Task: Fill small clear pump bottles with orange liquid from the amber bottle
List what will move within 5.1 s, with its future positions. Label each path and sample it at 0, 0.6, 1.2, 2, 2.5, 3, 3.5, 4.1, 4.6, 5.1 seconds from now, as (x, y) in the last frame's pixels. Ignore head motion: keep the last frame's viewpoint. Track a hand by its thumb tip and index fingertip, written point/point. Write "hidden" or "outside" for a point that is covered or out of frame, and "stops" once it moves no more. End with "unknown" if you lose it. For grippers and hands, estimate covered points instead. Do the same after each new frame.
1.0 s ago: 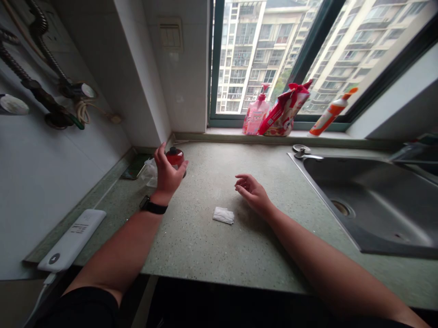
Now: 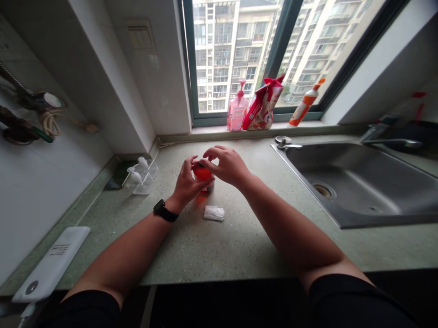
amber bottle: (204, 175) (204, 178) (205, 177) (205, 177) (205, 177) (205, 177) (205, 177) (216, 166) (227, 164) (226, 164)
small black cap: (203, 162) (204, 164) (204, 164) (204, 164) (203, 163) (214, 148) (246, 169) (249, 179) hidden hidden
left hand: (214, 180)/(198, 157) (213, 182)/(199, 160) (212, 182)/(199, 160) (213, 182)/(199, 160) (213, 182)/(199, 161) (213, 183)/(199, 160) (213, 183)/(199, 160) (223, 169)/(207, 147) (236, 166)/(221, 146) (194, 165)/(180, 145)
right hand: (202, 159)/(205, 160) (200, 167)/(204, 166) (206, 167)/(206, 161) (202, 169)/(200, 163) (204, 168)/(203, 163) (215, 152)/(208, 148) (241, 172)/(242, 170) (245, 182)/(245, 179) (236, 172)/(238, 159) (235, 174)/(232, 166)

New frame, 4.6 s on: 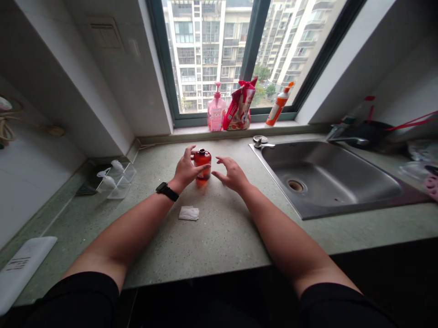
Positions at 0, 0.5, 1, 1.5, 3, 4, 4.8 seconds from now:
clear square bottle: (115, 189) (115, 189) (115, 189) (101, 194) (168, 188) (182, 191) (183, 192)
white pump head with tube: (106, 179) (106, 179) (106, 179) (95, 181) (182, 181) (189, 183) (191, 187)
left hand: (211, 167)/(196, 147) (166, 168)/(151, 148) (125, 187)/(91, 173) (116, 189)/(84, 180) (181, 197)/(167, 169) (194, 203)/(183, 178) (196, 201)/(183, 175)
right hand: (212, 172)/(214, 159) (208, 174)/(206, 167) (207, 176)/(205, 169) (206, 178)/(203, 171) (188, 191)/(188, 181) (191, 190)/(192, 181) (185, 196)/(186, 184)

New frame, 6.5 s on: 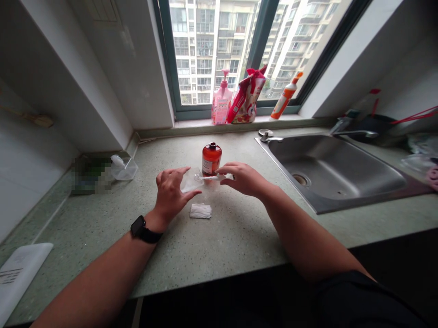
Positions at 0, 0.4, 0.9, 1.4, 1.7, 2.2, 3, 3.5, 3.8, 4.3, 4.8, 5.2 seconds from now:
white pump head with tube: (220, 177) (248, 166) (255, 174) (252, 175) stops
left hand: (201, 192)/(189, 168) (198, 187)/(184, 169) (195, 183)/(180, 169) (193, 183)/(181, 169) (194, 183)/(182, 169) (192, 183)/(181, 168) (190, 185)/(179, 167) (191, 187)/(182, 170) (192, 185)/(183, 169) stops
right hand: (222, 182)/(215, 176) (248, 169)/(244, 166) (253, 177)/(249, 175) (248, 174)/(246, 170) (242, 159)/(239, 151) (206, 168)/(220, 145) (204, 170)/(213, 152) (206, 169)/(216, 151) (207, 169)/(215, 152) (210, 167)/(214, 151) (213, 166)/(211, 152) (215, 166)/(210, 151)

